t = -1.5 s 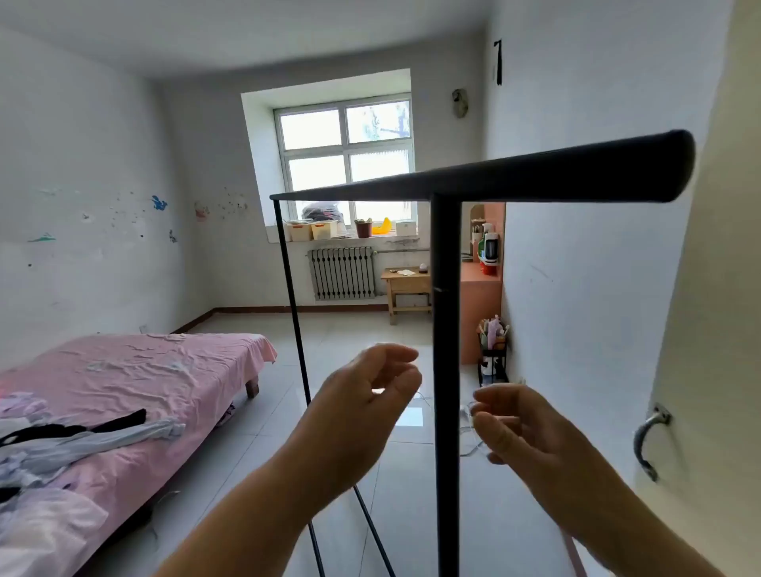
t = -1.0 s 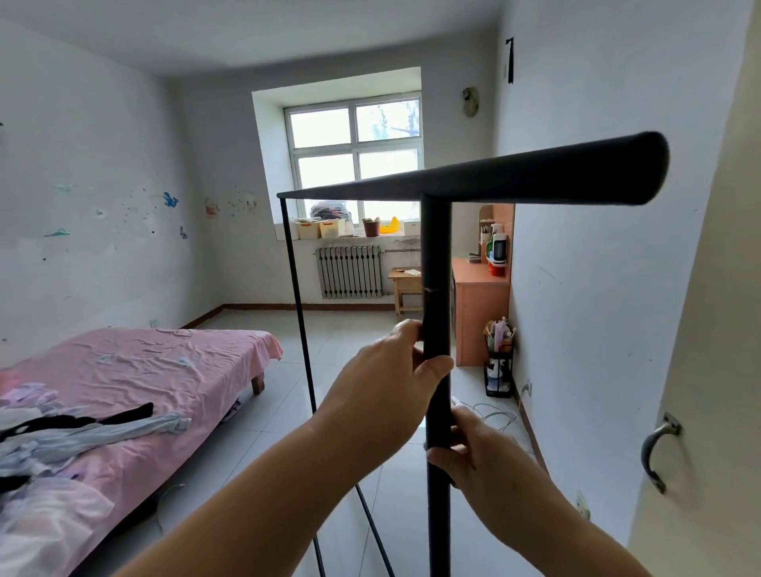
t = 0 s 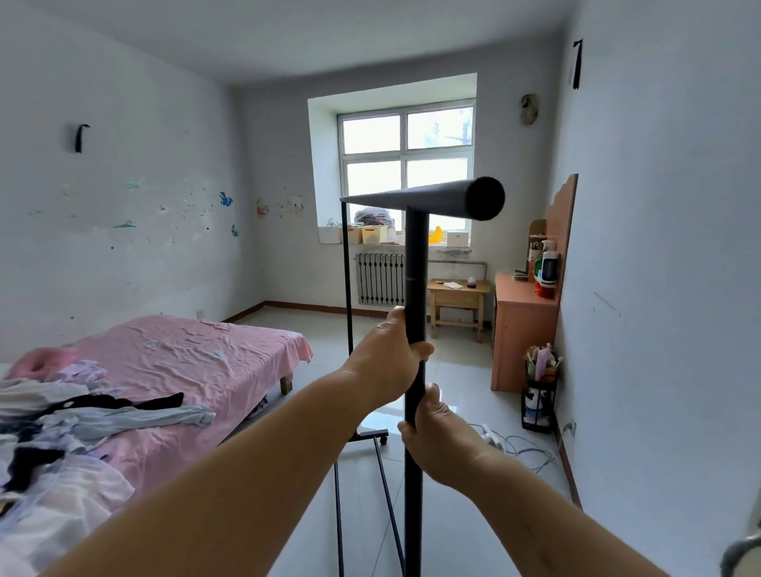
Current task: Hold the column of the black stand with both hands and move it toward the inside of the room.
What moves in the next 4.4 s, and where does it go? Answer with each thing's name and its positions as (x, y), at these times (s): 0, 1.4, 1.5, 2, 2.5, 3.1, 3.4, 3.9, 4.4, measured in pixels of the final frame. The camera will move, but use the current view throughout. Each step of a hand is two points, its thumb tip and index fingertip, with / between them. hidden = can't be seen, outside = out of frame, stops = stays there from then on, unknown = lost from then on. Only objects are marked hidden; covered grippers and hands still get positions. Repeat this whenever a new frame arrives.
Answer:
black metal clothes rack: (416, 281) (424, 251) (438, 252) (419, 246) (416, 237) (400, 227) (399, 224) (393, 221) (406, 221)
left hand: (428, 341)/(425, 323) (430, 289)/(427, 279) (441, 290)/(439, 280) (426, 278)/(425, 271) (416, 262)/(416, 256) (407, 246)/(405, 243) (405, 242)/(403, 239) (397, 236)/(396, 233) (410, 235)/(408, 233)
right hand: (429, 443)/(389, 416) (416, 339)/(444, 308) (427, 353)/(429, 330) (423, 346)/(405, 323) (411, 307)/(429, 282) (413, 291)/(392, 282) (405, 265)/(422, 255) (401, 248)/(417, 247) (401, 260)/(406, 255)

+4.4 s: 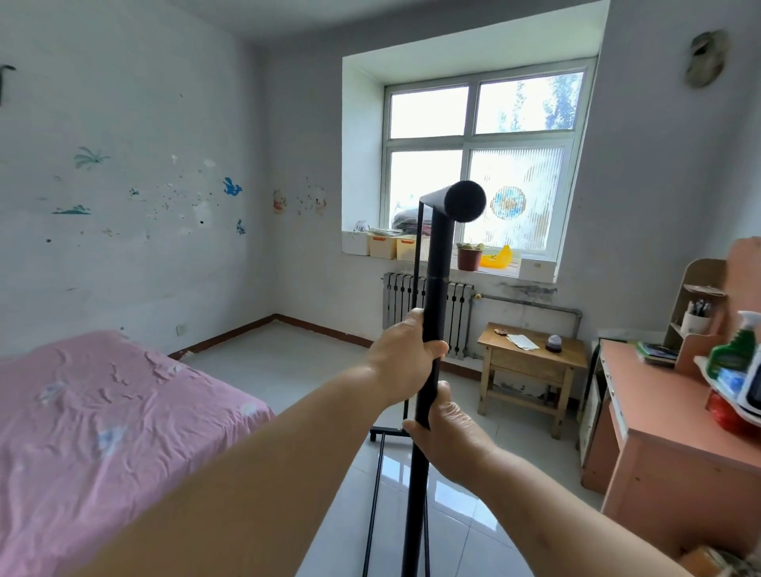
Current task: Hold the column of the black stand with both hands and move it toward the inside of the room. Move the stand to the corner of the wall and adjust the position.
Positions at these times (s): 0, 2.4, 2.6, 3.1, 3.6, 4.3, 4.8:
black metal clothes rack: (438, 281) (450, 235) (451, 235) (481, 240) (475, 236) (461, 228) (440, 221)
left hand: (444, 340)/(441, 325) (453, 258)/(450, 252) (454, 259)/(451, 253) (485, 268)/(478, 260) (479, 263)/(473, 257) (465, 246)/(462, 241) (446, 237)/(442, 233)
right hand: (406, 412)/(427, 387) (436, 311)/(438, 298) (445, 314)/(433, 293) (461, 317)/(469, 315) (457, 306)/(464, 298) (449, 281)/(451, 281) (437, 256)/(440, 263)

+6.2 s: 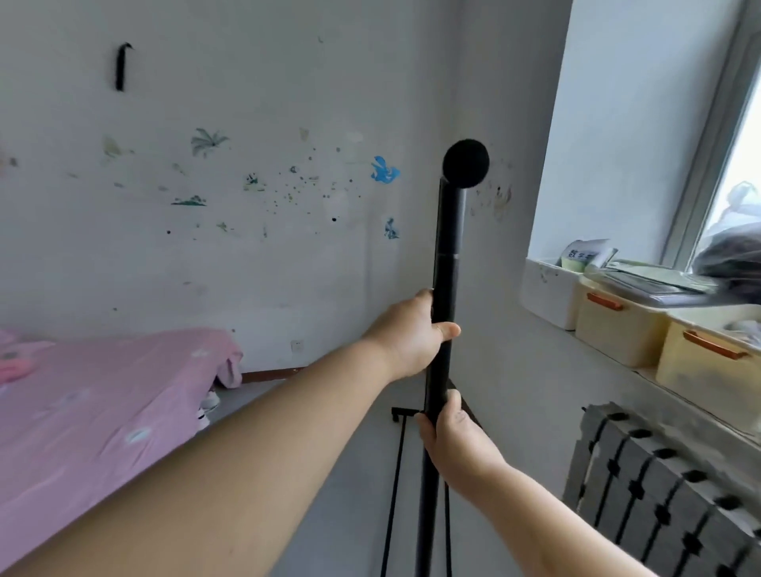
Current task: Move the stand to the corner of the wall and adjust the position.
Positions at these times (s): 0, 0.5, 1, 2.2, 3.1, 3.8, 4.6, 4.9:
black metal clothes rack: (447, 257) (474, 291) (538, 296) (512, 234) (498, 214) (507, 209) (508, 210) (502, 208)
left hand: (457, 325)/(443, 314) (488, 389)/(464, 364) (544, 400)/(513, 377) (476, 224)/(467, 206) (481, 178)/(472, 176) (476, 177)/(464, 177) (474, 178)/(461, 176) (466, 177)/(456, 175)

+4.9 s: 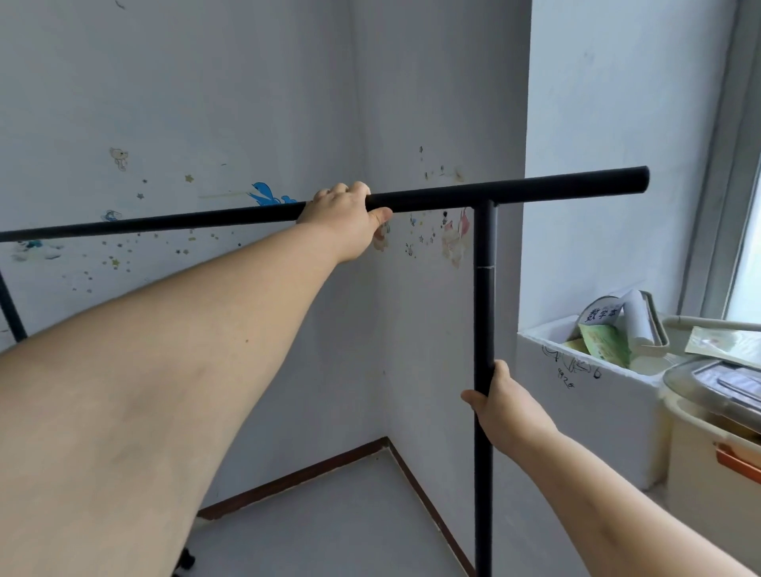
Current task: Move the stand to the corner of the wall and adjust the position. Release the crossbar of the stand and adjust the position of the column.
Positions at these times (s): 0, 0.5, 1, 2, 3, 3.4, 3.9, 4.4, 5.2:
black metal clothes rack: (484, 270) (435, 253) (398, 242) (357, 229) (335, 224) (340, 221) stops
left hand: (386, 204)/(361, 201) (363, 204)/(342, 201) (337, 207)/(317, 202) (299, 212)/(298, 204) (291, 210)/(290, 204) (301, 207)/(299, 203) (302, 209)/(301, 203) (304, 209)/(303, 205) (305, 222)/(304, 202)
right hand: (468, 387)/(490, 385) (437, 367)/(449, 358) (400, 331)/(407, 325) (360, 290)/(366, 286) (343, 274)/(346, 272) (346, 268)/(349, 267) (348, 267)/(350, 265) (349, 271)/(353, 267) (350, 282)/(361, 271)

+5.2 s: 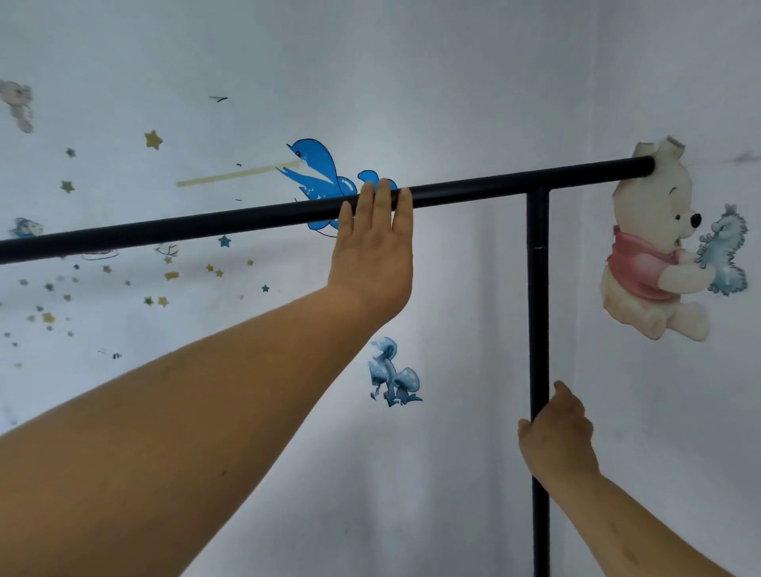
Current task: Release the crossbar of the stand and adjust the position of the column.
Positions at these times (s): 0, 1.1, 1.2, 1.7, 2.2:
black metal clothes rack: (539, 250) outside outside outside outside
left hand: (398, 246)/(398, 182) outside outside outside outside
right hand: (525, 422)/(561, 387) (200, 574)/(213, 543) outside/(166, 562) outside/(29, 561) (3, 540)/(18, 523)

